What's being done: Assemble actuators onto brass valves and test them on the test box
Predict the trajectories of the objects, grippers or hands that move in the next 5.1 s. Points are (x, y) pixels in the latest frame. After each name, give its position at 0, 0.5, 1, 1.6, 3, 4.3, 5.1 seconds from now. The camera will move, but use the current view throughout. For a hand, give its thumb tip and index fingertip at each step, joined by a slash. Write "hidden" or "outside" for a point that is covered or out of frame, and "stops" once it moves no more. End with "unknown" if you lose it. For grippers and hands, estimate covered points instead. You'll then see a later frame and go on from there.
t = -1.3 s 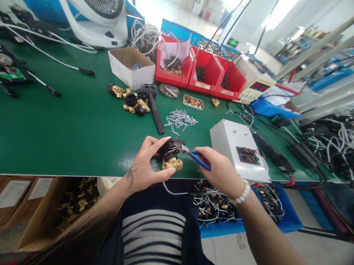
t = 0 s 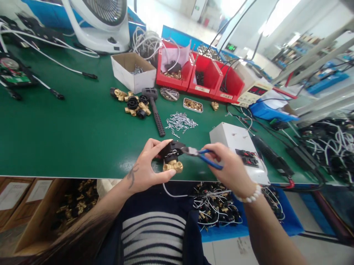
blue-handled pliers: (200, 155) (291, 136) (230, 152) (290, 137) (227, 153) (192, 162) (219, 154)
left hand: (173, 168)/(173, 141) (173, 169)/(174, 141) (173, 169)/(174, 141) (174, 169)/(175, 142) (174, 170)/(175, 141) (176, 171)/(170, 159) (177, 171)/(174, 145)
right hand: (209, 153)/(206, 150) (233, 144)/(237, 139) (218, 150)/(215, 147) (232, 146)/(232, 142) (214, 152)/(210, 149) (186, 165)/(182, 152) (218, 152)/(213, 149)

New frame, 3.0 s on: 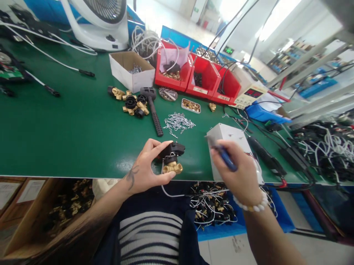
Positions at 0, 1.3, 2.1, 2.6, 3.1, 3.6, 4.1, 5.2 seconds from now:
blue-handled pliers: (222, 153) (189, 162) (215, 154) (240, 157) (191, 162) (252, 152) (190, 161) (180, 151)
left hand: (171, 170)/(172, 142) (174, 171)/(167, 159) (174, 171)/(171, 145) (174, 171)/(172, 146) (174, 171)/(172, 146) (174, 172)/(172, 146) (174, 172)/(172, 146) (177, 173)/(170, 161)
right hand: (210, 152)/(207, 149) (183, 165)/(180, 152) (214, 153)/(209, 150) (217, 153)/(211, 148) (208, 159)/(200, 158) (218, 153)/(213, 148) (204, 161)/(197, 159) (175, 158)/(177, 145)

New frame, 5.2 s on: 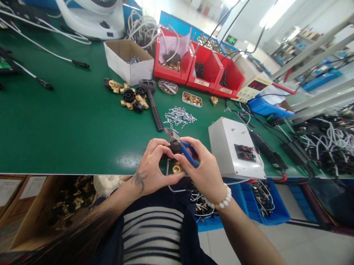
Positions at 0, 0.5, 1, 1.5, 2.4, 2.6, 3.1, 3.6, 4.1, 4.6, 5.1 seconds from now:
blue-handled pliers: (183, 146) (213, 159) (226, 158) (194, 159) (245, 150) (192, 158) (222, 153) (209, 155) (191, 156) (228, 155) (192, 158)
right hand: (177, 154)/(179, 140) (216, 156)/(210, 153) (212, 154)/(207, 150) (211, 156)/(203, 155) (224, 149)/(220, 145) (212, 156)/(203, 155) (217, 152)/(210, 149) (216, 153)/(207, 150) (211, 155)/(201, 152) (218, 150)/(210, 148) (214, 154)/(204, 153)

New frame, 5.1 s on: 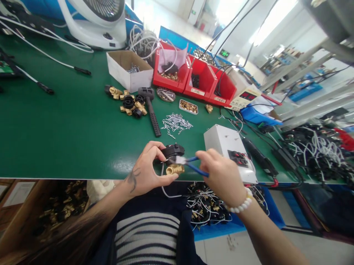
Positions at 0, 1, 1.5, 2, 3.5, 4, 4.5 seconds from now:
black actuator with brass valve: (174, 159) (177, 160) (174, 162) (177, 163) (176, 159) (172, 154) (168, 148)
blue-handled pliers: (188, 163) (200, 162) (171, 171) (185, 164) hidden hidden (189, 152)
right hand: (209, 159)/(199, 158) (186, 167)/(182, 155) (177, 178)/(166, 166) (191, 167)/(183, 158) unknown

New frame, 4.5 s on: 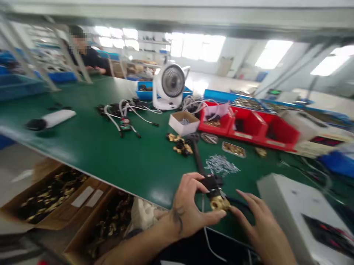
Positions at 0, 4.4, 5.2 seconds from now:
black actuator with brass valve: (215, 193) hidden (232, 202)
right hand: (238, 207)/(238, 193) (291, 182)/(296, 196) (289, 179)/(293, 195)

